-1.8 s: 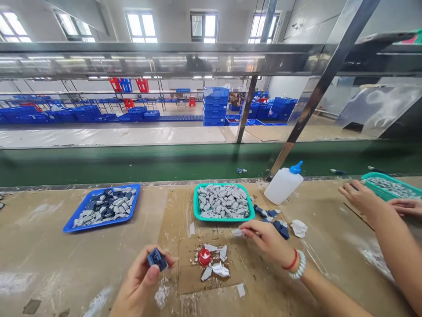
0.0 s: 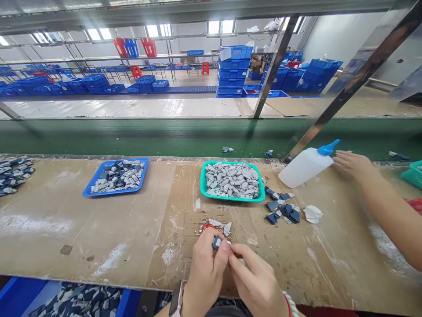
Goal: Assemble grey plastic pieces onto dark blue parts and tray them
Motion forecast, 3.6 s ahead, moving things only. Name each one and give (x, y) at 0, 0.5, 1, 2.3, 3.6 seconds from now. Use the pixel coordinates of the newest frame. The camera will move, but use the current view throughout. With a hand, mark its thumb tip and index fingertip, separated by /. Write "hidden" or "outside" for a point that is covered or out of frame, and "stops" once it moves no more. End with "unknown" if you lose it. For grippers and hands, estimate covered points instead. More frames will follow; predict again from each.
dark blue plastic part with grey tip: hidden hidden hidden (151, 187) (183, 251)
small grey plastic piece: hidden hidden (206, 180) (267, 229) (227, 243)
right hand: (234, 260)/(217, 254) (224, 190)/(219, 192) (205, 182)/(204, 183) (264, 229)/(254, 226) (237, 248)/(229, 246)

